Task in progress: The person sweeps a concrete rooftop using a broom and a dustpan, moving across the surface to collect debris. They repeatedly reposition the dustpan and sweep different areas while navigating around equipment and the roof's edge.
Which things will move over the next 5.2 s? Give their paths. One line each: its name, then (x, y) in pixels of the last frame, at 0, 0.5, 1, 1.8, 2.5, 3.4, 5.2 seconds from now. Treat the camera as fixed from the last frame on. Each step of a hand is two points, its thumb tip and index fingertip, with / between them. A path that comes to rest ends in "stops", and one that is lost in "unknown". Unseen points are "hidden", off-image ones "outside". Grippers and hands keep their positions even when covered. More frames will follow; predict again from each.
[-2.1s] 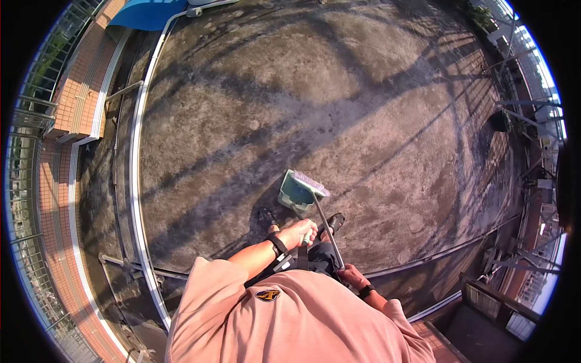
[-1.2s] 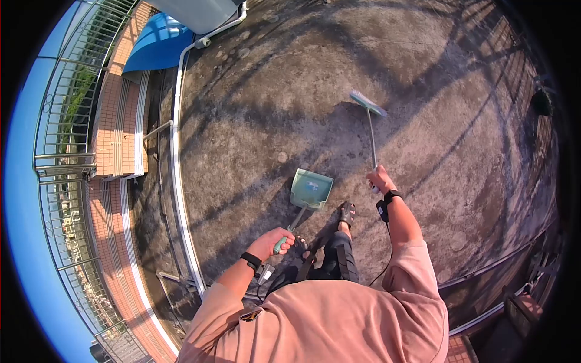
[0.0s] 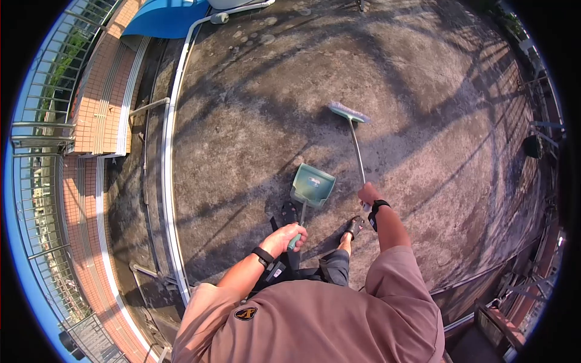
green long-handled dustpan: (312, 187) (312, 192) (384, 180) (435, 142) (432, 116) (456, 137) (484, 110)
broom with green head and metal handle: (350, 115) (325, 192) (431, 171) (431, 159) (458, 123) (470, 152) (477, 138)
left hand: (306, 233)/(303, 235) (307, 230)/(304, 232) (354, 217)/(350, 218) (422, 165)/(420, 161) (417, 141)/(415, 138) (435, 141)/(435, 138) (479, 121)/(479, 117)
right hand: (359, 195)/(361, 197) (361, 291)/(362, 287) (403, 257)/(405, 258) (391, 224)/(391, 225) (440, 170)/(441, 174) (444, 213)/(444, 217) (457, 167)/(455, 169)

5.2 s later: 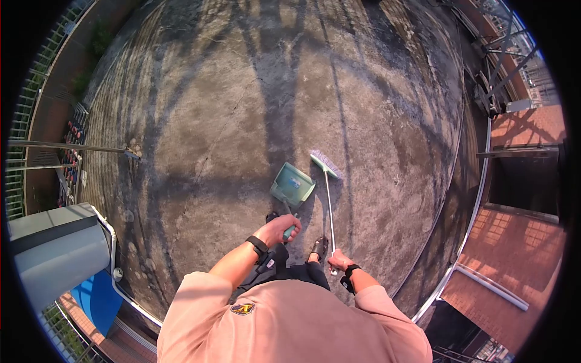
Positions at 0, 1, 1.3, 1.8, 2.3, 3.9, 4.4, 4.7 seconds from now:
green long-handled dustpan: (292, 186) (346, 131) (350, 120) (325, 113) (262, 83) (383, 56) (368, 44) (365, 42)
broom with green head and metal handle: (325, 167) (378, 79) (346, 116) (322, 94) (276, 47) (389, 65) (381, 57) (401, 70)
left hand: (300, 227)/(295, 226) (337, 177)/(335, 177) (345, 155)/(343, 155) (321, 146)/(316, 146) (277, 116)/(272, 117) (373, 70)/(373, 67) (366, 59)/(365, 57) (362, 55)/(360, 54)
right hand: (330, 258)/(331, 258) (380, 138)/(381, 138) (376, 202)/(377, 198) (372, 175)/(373, 173) (305, 97)/(308, 97) (386, 118)/(387, 120) (399, 115)/(401, 118) (382, 105)/(383, 106)

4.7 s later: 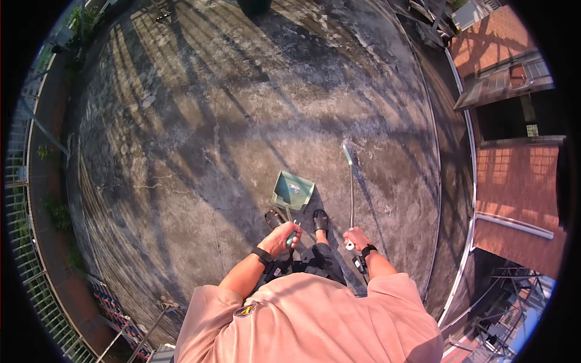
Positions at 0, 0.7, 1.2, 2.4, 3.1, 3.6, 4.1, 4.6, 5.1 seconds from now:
green long-handled dustpan: (293, 191) (298, 182) (313, 131) (347, 92) (336, 70) (393, 76) (424, 82) (411, 67) (403, 63)
broom with green head and metal handle: (349, 156) (280, 138) (292, 73) (397, 97) (345, 81) (439, 99) (427, 103) (423, 89) (394, 84)
left hand: (300, 229)/(297, 231) (297, 213)/(293, 214) (320, 176)/(318, 177) (338, 122)/(337, 123) (326, 96)/(324, 95) (378, 85)/(376, 83) (414, 87)/(414, 85) (410, 81)/(409, 80) (410, 81)/(410, 82)
right hand: (344, 234)/(345, 237) (345, 213)/(348, 209) (328, 134)/(328, 133) (379, 143)/(379, 144) (374, 162)/(377, 164) (429, 133)/(431, 135) (410, 141)/(410, 144) (420, 129)/(420, 133) (394, 129)/(392, 132)

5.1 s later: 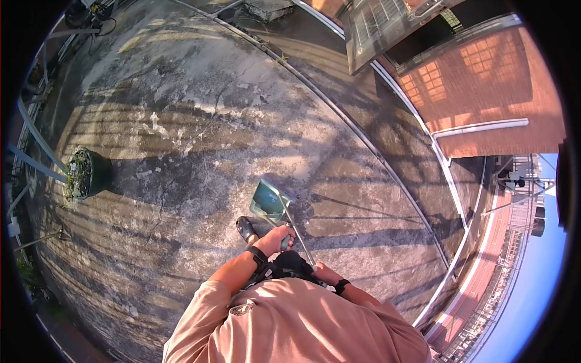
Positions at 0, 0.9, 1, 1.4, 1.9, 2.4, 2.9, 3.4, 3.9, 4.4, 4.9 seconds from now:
green long-handled dustpan: (269, 200) (334, 128) (336, 124) (324, 123) (292, 102) (284, 61) (283, 47) (244, 45) (199, 65) (203, 61) (224, 22)
broom with green head and metal handle: (277, 191) (360, 105) (352, 110) (319, 129) (281, 83) (260, 17) (275, 73) (225, 39) (187, 45) (209, 65) (211, 2)
left hand: (293, 233)/(293, 236) (329, 166)/(326, 167) (331, 158)/(328, 159) (328, 154)/(327, 157) (307, 131)/(303, 133) (306, 88)/(304, 90) (304, 64)/(303, 64) (267, 63)/(267, 65) (232, 67)/(230, 67) (232, 64)/(230, 65) (247, 31)/(245, 32)
right hand: (311, 274)/(311, 269) (356, 161)/(357, 163) (354, 181)/(353, 181) (370, 197)/(370, 195) (348, 135)/(351, 135) (306, 45)/(308, 44) (361, 90)/(359, 92) (297, 50)/(299, 50) (243, 59)/(242, 59) (293, 47)/(295, 47) (257, 10)/(259, 10)

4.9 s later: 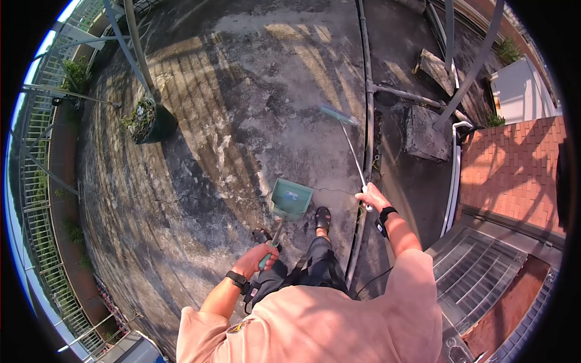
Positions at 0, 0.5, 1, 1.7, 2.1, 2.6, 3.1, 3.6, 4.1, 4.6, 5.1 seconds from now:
green long-handled dustpan: (290, 200) (306, 197) (268, 215) (162, 244) (138, 239) (117, 218) (116, 235) (116, 252) (123, 268) (115, 263) (106, 253)
broom with green head and metal handle: (340, 118) (304, 188) (278, 198) (166, 232) (121, 225) (113, 179) (132, 224) (102, 228) (134, 252) (109, 250) (101, 230)
left hand: (277, 253)/(272, 254) (306, 233)/(303, 235) (280, 243)/(277, 246) (185, 260)/(185, 264) (156, 253)/(155, 257) (128, 237)/(129, 236) (120, 234)/(120, 237) (123, 256)/(124, 259) (125, 266)/(126, 267) (122, 270)/(122, 271) (111, 262)/(111, 262)
right hand: (359, 196)/(364, 195) (354, 275)/(355, 274) (348, 261)/(348, 262) (219, 231)/(222, 226) (152, 212)/(152, 210) (136, 183)/(136, 180) (144, 209)/(148, 208) (116, 219)/(116, 216) (138, 237)/(141, 232) (114, 229)/(115, 227) (117, 226)/(118, 224)

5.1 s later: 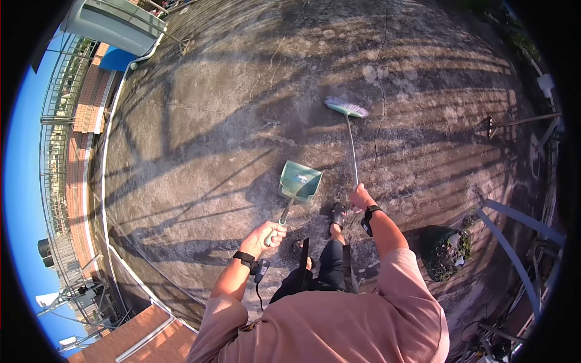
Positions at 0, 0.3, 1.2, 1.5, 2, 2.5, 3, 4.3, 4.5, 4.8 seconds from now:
green long-handled dustpan: (300, 182) (289, 182) (247, 136) (273, 92) (274, 69) (239, 64) (227, 56) (366, 51) (381, 56) (375, 48)
broom with green head and metal handle: (347, 110) (307, 174) (304, 90) (355, 42) (316, 76) (269, 48) (284, 35) (448, 94) (450, 107) (388, 87)
left hand: (282, 230)/(281, 231) (270, 219)/(269, 221) (241, 174)/(234, 177) (252, 132)/(247, 134) (256, 95)/(251, 95) (226, 89)/(221, 90) (211, 81)/(207, 82) (314, 53)/(311, 51) (338, 57)/(335, 53) (343, 48)/(341, 45)
right hand: (349, 203)/(352, 203) (355, 267)/(358, 264) (337, 185)/(341, 190) (364, 103)/(362, 113) (320, 155)/(320, 165) (280, 102)/(283, 108) (280, 90)/(279, 95) (408, 116)/(408, 120) (401, 111)/(400, 114) (314, 133)/(315, 136)

